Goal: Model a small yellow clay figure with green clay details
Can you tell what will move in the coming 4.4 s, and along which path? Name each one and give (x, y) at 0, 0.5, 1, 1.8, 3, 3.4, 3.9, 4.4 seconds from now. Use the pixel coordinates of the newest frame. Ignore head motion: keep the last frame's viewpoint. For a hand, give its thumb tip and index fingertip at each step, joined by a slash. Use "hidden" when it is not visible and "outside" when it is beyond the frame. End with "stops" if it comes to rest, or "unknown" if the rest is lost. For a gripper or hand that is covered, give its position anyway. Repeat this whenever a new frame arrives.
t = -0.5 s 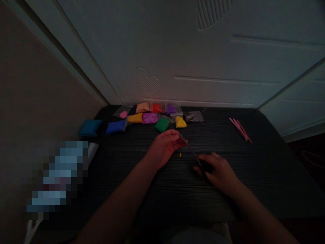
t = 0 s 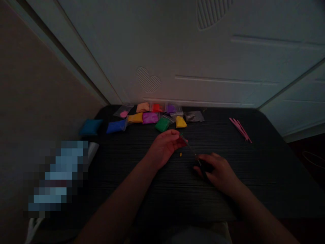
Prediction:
black-handled scissors: (197, 158) (197, 158) (199, 155) (208, 164) (228, 165) (237, 138) (238, 132) (238, 132)
small green clay piece: (182, 135) (181, 135) (181, 134) (183, 139) hidden hidden hidden (187, 141)
left hand: (179, 136)/(180, 135) (180, 137)/(180, 135) (178, 136)/(179, 135) (183, 138)/(183, 139) (183, 142)/(183, 142) (185, 142)/(184, 143) (184, 140)/(185, 140) (187, 143)/(188, 143)
right hand: (197, 169)/(195, 159) (197, 168)/(196, 159) (199, 164)/(199, 155) (215, 171)/(213, 161) (224, 169)/(225, 161) (228, 143)/(234, 137) (215, 137)/(211, 134) (192, 145)/(188, 140)

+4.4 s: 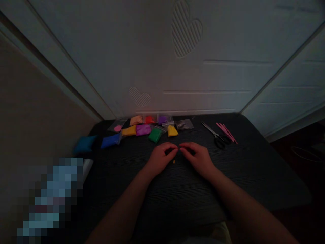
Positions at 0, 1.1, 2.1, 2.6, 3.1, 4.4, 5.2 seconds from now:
small green clay piece: (179, 148) (177, 147) (183, 148) (189, 143) (186, 156) (185, 157) hidden
left hand: (178, 150)/(180, 150) (176, 147)/(178, 147) (181, 154)/(184, 147) (174, 146)/(176, 144) (172, 145)/(173, 144) stops
right hand: (183, 151)/(179, 147) (186, 149)/(183, 146) (186, 149)/(184, 147) (191, 144)/(189, 142) (188, 160)/(185, 157) (187, 158)/(186, 157) (192, 156)/(188, 151)

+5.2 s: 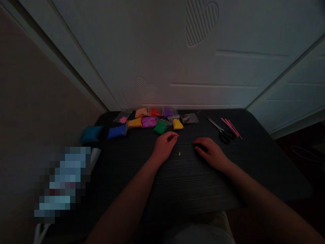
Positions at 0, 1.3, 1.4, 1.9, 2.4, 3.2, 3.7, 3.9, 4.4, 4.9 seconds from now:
left hand: (177, 137)/(180, 137) (180, 151)/(182, 152) (180, 151)/(183, 152) (181, 154)/(183, 154) (180, 147)/(182, 147) (180, 143)/(181, 144) stops

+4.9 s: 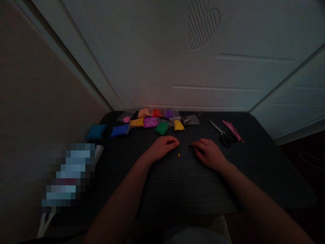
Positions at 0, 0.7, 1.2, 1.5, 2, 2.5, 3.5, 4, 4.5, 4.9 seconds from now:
small green clay piece: (189, 145) (193, 145) (191, 145) (194, 140) (206, 103) (203, 114) (203, 115) (202, 118) (201, 121) (200, 122)
left hand: (179, 143)/(181, 145) (179, 143)/(181, 144) (179, 143)/(180, 144) (178, 138)/(179, 140) (196, 111)/(201, 115) (198, 123)/(203, 115) (190, 127)/(200, 115) (188, 129)/(200, 117) stops
right hand: (196, 150)/(190, 146) (196, 146)/(193, 143) (193, 145)/(191, 145) (196, 139)/(194, 139) (215, 100)/(211, 100) (209, 109)/(206, 111) (207, 124)/(206, 111) (206, 130)/(205, 111) (202, 131)/(203, 115) (204, 130)/(204, 119)

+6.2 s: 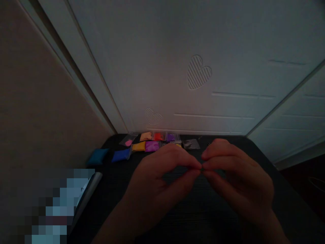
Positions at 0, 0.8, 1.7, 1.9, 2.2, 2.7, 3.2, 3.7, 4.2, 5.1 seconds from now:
small yellow clay figure: (179, 185) (179, 185) (179, 185) (179, 185) (179, 185) (179, 185) (179, 185) (179, 185) (178, 185) (206, 182)
small green clay piece: (202, 169) (201, 169) (199, 164) (199, 164) (198, 162) (198, 158) (199, 163) (193, 161) (179, 158) (188, 177)
left hand: (194, 172)/(201, 170) (193, 174)/(201, 172) (198, 170)/(196, 167) (197, 168)/(196, 166) (196, 167)/(198, 165) (194, 162)/(195, 159) (196, 166)/(198, 163) (186, 163)/(189, 159) (173, 162)/(177, 157) (178, 180)/(186, 176)
right hand: (207, 176)/(204, 169) (207, 177)/(204, 171) (204, 173)/(201, 165) (204, 173)/(201, 166) (203, 173)/(200, 166) (204, 168)/(201, 162) (204, 170)/(201, 164) (204, 172)/(198, 161) (182, 187)/(178, 182) (210, 183)/(207, 173)

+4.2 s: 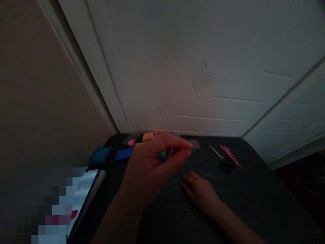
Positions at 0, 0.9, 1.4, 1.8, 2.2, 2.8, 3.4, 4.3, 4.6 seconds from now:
small yellow clay figure: (182, 182) (224, 162) (222, 162) (219, 165) (219, 162) (220, 157) (219, 157) (216, 152) (219, 149)
small green clay piece: (194, 150) (203, 165) (212, 172) (212, 173) (213, 169) (213, 162) (213, 160) (211, 153) (214, 150)
left hand: (189, 153)/(191, 149) (194, 168)/(203, 163) (203, 177)/(214, 171) (205, 178)/(215, 173) (205, 173)/(212, 165) (209, 167)/(210, 165) (210, 164)/(211, 163) (205, 158)/(209, 153) (207, 159)/(213, 151)
right hand: (186, 184)/(181, 179) (222, 168)/(219, 160) (223, 174)/(219, 164) (218, 178)/(218, 168) (217, 175)/(216, 165) (217, 169)/(218, 160) (215, 169)/(217, 159) (215, 167)/(216, 154) (216, 164)/(219, 150)

